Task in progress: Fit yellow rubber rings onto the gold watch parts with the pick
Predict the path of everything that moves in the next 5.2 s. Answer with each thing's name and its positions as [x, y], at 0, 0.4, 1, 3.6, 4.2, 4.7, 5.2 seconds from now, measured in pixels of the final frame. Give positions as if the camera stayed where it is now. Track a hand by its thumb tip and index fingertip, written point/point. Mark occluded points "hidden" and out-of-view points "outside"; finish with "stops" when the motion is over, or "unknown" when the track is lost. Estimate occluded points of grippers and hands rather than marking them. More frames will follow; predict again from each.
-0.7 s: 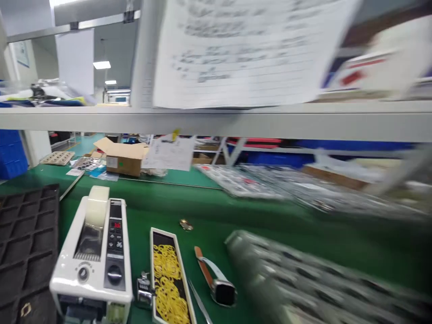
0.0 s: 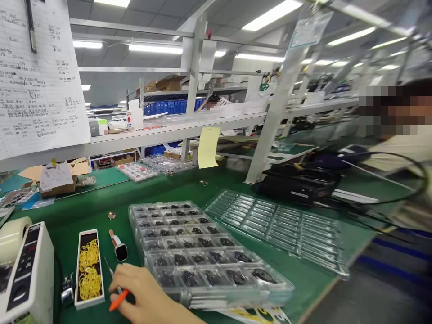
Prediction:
orange plastic pick: [119, 300] [125, 263] [128, 298] hidden hidden [115, 300] [113, 300]
gold watch case: hidden [93, 302] [85, 289] [90, 295] [87, 304] [87, 302] [93, 304]
right hand: [117, 298]/[112, 300] [117, 249]/[109, 272] [112, 295]/[106, 305] unknown

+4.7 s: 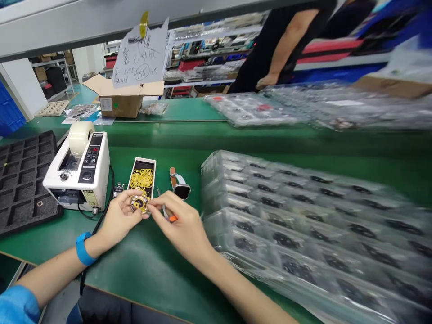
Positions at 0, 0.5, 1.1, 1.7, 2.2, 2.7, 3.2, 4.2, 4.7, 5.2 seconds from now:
orange plastic pick: [172, 218] [165, 215] [157, 209] [403, 220] [346, 205] [195, 200] [183, 205] [175, 212] [169, 208] [177, 232]
gold watch case: [138, 204] [143, 208] [129, 194] [144, 212] [139, 205] [139, 201] [151, 205] [148, 206] [146, 209] [141, 207]
left hand: [148, 211]/[143, 194] [147, 220]/[152, 199] [135, 201]/[133, 186] [148, 220]/[151, 204] [146, 211]/[143, 197] [143, 205]/[144, 191] [151, 210]/[157, 193] [155, 212]/[155, 200] [151, 207]/[149, 202] [142, 206]/[137, 206]
right hand: [156, 201]/[154, 206] [151, 204]/[147, 207] [149, 204]/[151, 210] [369, 222]/[357, 227] [340, 206]/[354, 206] [165, 200]/[165, 207] [157, 206]/[158, 211] [155, 205]/[155, 213] [151, 206]/[153, 211] [156, 215]/[148, 213]

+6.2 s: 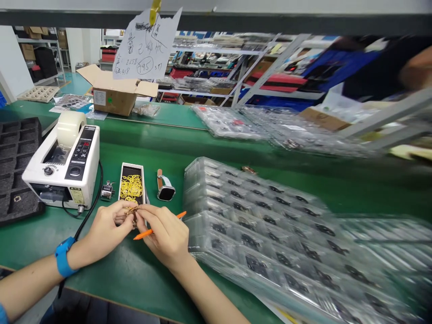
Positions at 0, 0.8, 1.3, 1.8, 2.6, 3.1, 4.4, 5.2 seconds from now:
orange plastic pick: [159, 227] [156, 228] [153, 229] [157, 226] [169, 224] [157, 219] [154, 218] [151, 224]
strip of clear tape: hidden hidden hidden hidden [46, 198] [129, 215] [135, 213] hidden
left hand: [134, 217]/[139, 210] [134, 218]/[131, 212] [136, 217]/[132, 215] [126, 208]/[129, 214] [44, 197]/[45, 205] [124, 203]/[117, 214] [134, 208]/[127, 217] [144, 219]/[150, 209]
right hand: [140, 214]/[136, 213] [139, 215]/[136, 220] [136, 216]/[138, 229] [139, 206]/[140, 224] [136, 216]/[138, 220] [150, 208]/[146, 214] [146, 210]/[147, 218] [146, 214]/[145, 223]

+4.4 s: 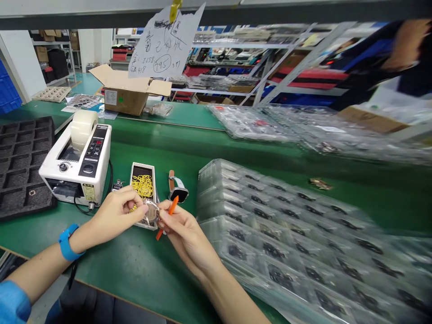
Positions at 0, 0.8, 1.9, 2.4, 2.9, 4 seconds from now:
orange plastic pick: [167, 218] [165, 224] hidden hidden [157, 231] [185, 197]
gold watch case: [151, 212] [147, 218] hidden hidden [136, 228] [151, 196]
left hand: [146, 207]/[139, 216] [157, 219]/[163, 209] unknown

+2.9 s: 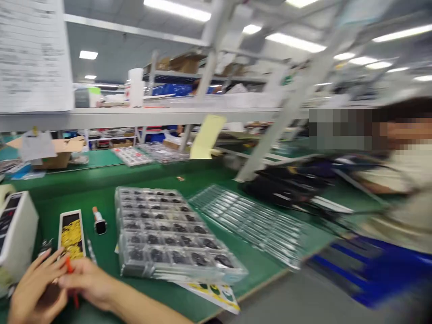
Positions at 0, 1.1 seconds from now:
orange plastic pick: [72, 281] [83, 238]
gold watch case: [53, 290] [63, 249]
left hand: [62, 277]/[67, 268] [51, 284]/[42, 234]
right hand: [55, 286]/[50, 285] [63, 244]/[70, 251]

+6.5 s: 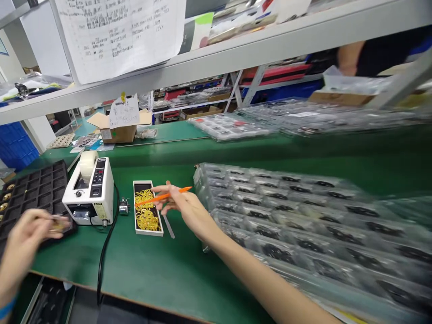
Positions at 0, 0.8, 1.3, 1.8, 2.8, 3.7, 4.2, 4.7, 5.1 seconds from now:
orange plastic pick: [164, 196] [171, 234] [173, 230] [161, 237] [160, 232] [168, 220] [246, 236] [350, 239] [353, 238]
gold watch case: [59, 224] [139, 205] [141, 212] [141, 215] [143, 220] [131, 207] [130, 204] [133, 208] [136, 212]
left hand: [74, 219]/[72, 216] [137, 206]/[139, 197] [141, 210]/[144, 201] [141, 214]/[144, 204] [149, 228]/[149, 213] [138, 213]/[134, 201] [138, 207]/[131, 199] [141, 210]/[134, 203] [143, 215]/[139, 206]
right hand: [170, 184]/[153, 196] [160, 227]/[151, 227] [161, 223]/[152, 220] [158, 232]/[144, 225] [152, 221]/[149, 222] [160, 216]/[167, 226] [233, 215]/[224, 216] [352, 236]/[324, 237] [341, 227]/[320, 225]

